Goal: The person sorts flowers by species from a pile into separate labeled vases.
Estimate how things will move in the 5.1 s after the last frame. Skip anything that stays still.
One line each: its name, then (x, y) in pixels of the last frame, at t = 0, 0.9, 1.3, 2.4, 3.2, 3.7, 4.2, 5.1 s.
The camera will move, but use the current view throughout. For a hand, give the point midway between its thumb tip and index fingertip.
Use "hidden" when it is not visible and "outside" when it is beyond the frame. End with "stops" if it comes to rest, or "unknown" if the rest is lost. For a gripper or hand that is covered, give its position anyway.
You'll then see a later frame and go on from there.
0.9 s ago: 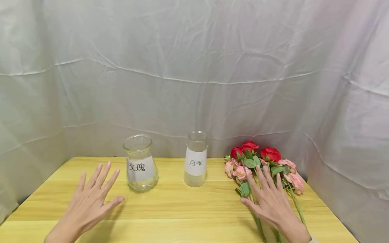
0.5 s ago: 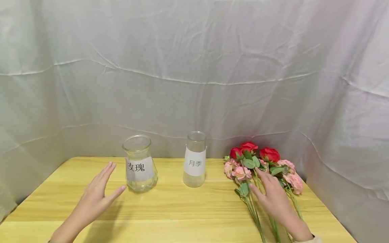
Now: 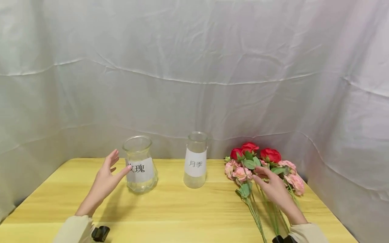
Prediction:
small red rose: (237, 154) (237, 154) (236, 154) (248, 140) (278, 129) (274, 133) (263, 122) (247, 102)
left hand: (124, 157) (129, 146) stops
right hand: (254, 171) (251, 177) (250, 182) (254, 175) (251, 158) (243, 154) (233, 144) (211, 121)

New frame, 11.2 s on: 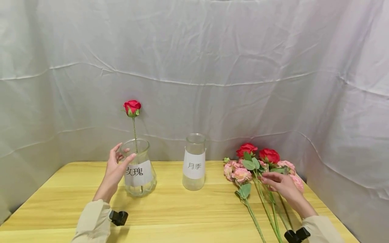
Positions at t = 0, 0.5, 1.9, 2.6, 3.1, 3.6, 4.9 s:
large red rose with leaves: (247, 149) (247, 149) (281, 136) (281, 125) (268, 113) (257, 100) (226, 102)
right hand: (263, 177) (264, 186) (261, 169) (247, 153) (234, 140) (220, 128) (181, 121)

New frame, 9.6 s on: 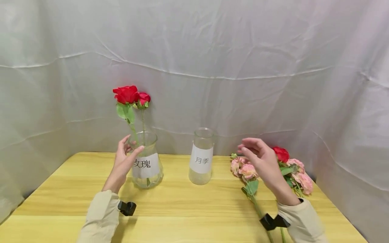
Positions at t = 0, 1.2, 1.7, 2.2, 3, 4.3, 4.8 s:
large red rose with leaves: (280, 154) (280, 154) (280, 154) (278, 156) (281, 153) (305, 143) (294, 132)
right hand: (242, 145) (283, 177) (279, 185) (276, 189) (278, 185) (271, 162) (258, 150)

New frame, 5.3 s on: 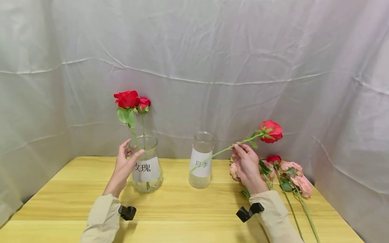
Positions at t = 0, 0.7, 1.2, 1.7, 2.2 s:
large red rose with leaves: (270, 132) (259, 110) (242, 99) (221, 95) (199, 82)
right hand: (237, 144) (220, 124) (202, 114) (182, 116) (169, 117)

